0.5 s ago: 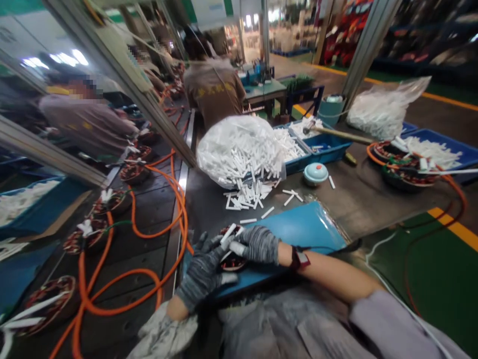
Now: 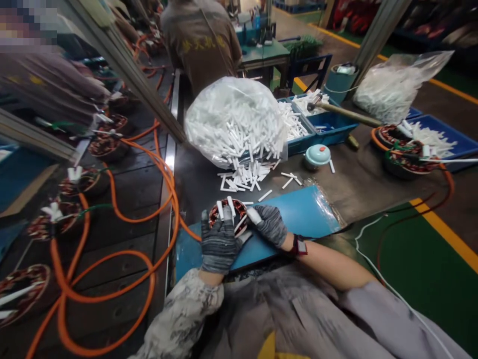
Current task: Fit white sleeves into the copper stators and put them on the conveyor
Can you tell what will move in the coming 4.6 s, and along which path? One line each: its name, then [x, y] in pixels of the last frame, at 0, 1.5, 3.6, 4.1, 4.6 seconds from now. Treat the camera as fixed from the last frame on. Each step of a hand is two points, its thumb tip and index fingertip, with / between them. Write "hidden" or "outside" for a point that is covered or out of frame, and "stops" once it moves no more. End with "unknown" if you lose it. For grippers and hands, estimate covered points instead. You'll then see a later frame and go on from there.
copper stator with orange cable: [228, 217] [231, 218] outside hidden hidden
left hand: [246, 227]/[230, 205] [236, 230]/[244, 220] unknown
right hand: [246, 210]/[247, 225] [247, 221]/[247, 220] [279, 217]/[279, 213] [278, 220]/[277, 215] [276, 219]/[276, 215]

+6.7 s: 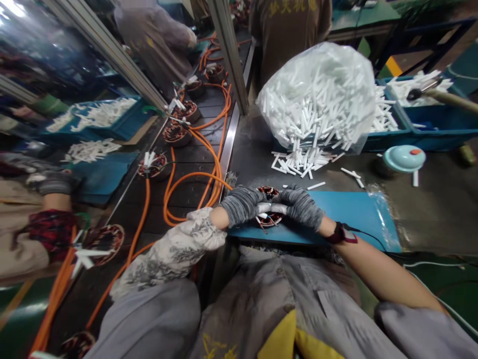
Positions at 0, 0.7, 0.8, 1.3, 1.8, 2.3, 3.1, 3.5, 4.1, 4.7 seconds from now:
copper stator with orange cable: [268, 206] [268, 205] [269, 203] [268, 206] [266, 211] [267, 213] [270, 213] [272, 212] [274, 211] [258, 193]
left hand: [270, 206]/[262, 204] [274, 200]/[278, 188] [269, 204]/[271, 201] [268, 203]/[279, 194] [274, 204]/[283, 193] [274, 211]/[278, 197] [278, 214]/[276, 202] [273, 220]/[277, 213] [285, 207]/[284, 188] [251, 204]/[257, 195]
right hand: [269, 207]/[269, 203] [285, 217]/[276, 208] [280, 216]/[270, 208] [273, 209]/[268, 205] [271, 213]/[265, 206] [270, 214]/[264, 208] [275, 210]/[268, 206] [278, 211]/[268, 208] [295, 215]/[293, 208] [270, 205]/[270, 194]

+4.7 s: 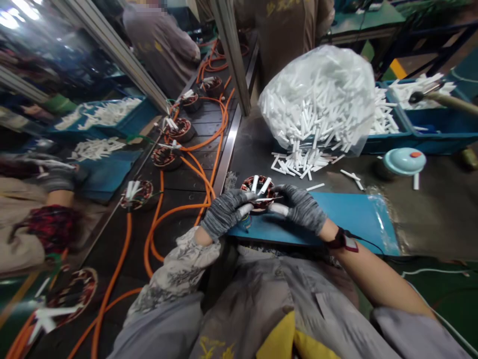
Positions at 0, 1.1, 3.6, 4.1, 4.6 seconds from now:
copper stator with orange cable: [258, 193] [263, 191] [138, 253] stops
copper stator with orange cable: [166, 157] [166, 157] hidden hidden [267, 211]
left hand: [250, 204]/[255, 195] [271, 207]/[271, 198] unknown
right hand: [268, 205]/[269, 194] [319, 186]/[315, 182] unknown

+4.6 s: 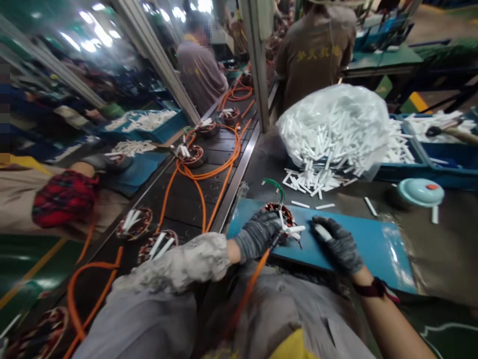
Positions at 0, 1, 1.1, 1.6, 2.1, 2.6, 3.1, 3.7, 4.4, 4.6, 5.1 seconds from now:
left hand: [277, 238]/[281, 227] [272, 196]/[274, 186] [283, 211]/[285, 206] [275, 217]/[276, 222] [291, 227]/[286, 217] [284, 208]/[284, 197] [283, 212]/[288, 207] [280, 217]/[289, 205] [299, 216]/[296, 215] [289, 201]/[292, 195] [269, 231]/[275, 212]
right hand: [313, 227]/[311, 222] [290, 223]/[283, 212] [292, 228]/[286, 212] [279, 218]/[277, 217] [291, 224]/[292, 213] [296, 224]/[287, 211] [290, 215]/[279, 208] [284, 217]/[275, 211] [303, 214]/[303, 212] [293, 216]/[291, 211] [278, 215]/[280, 224]

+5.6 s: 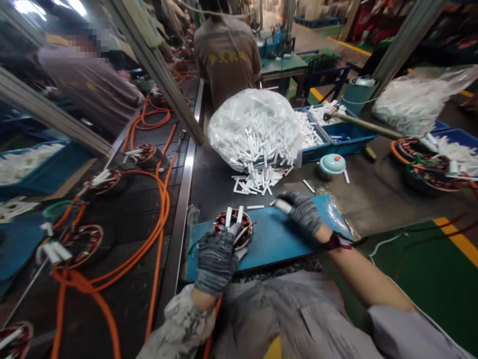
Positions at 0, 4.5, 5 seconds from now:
copper stator with orange cable: [81, 245] [234, 235] [244, 231]
right hand: [276, 200]/[278, 202] [263, 241]/[256, 223] [256, 241]/[247, 230]

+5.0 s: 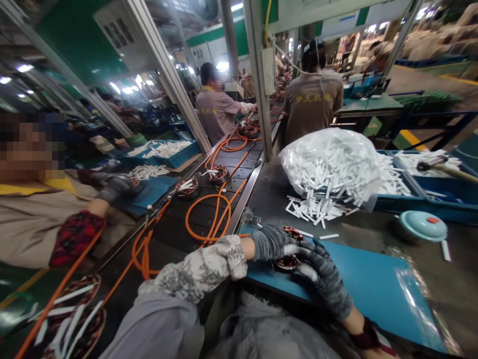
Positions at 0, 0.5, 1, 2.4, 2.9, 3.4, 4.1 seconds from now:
copper stator with orange cable: [288, 249] [287, 256] [288, 258] [290, 261] [291, 265] [291, 262] [288, 250]
right hand: [299, 264]/[292, 249] [301, 265]/[289, 256] [294, 259]/[290, 259] [298, 266]/[288, 261] [295, 261]/[291, 263] [296, 263]/[294, 261] [292, 273]/[288, 265]

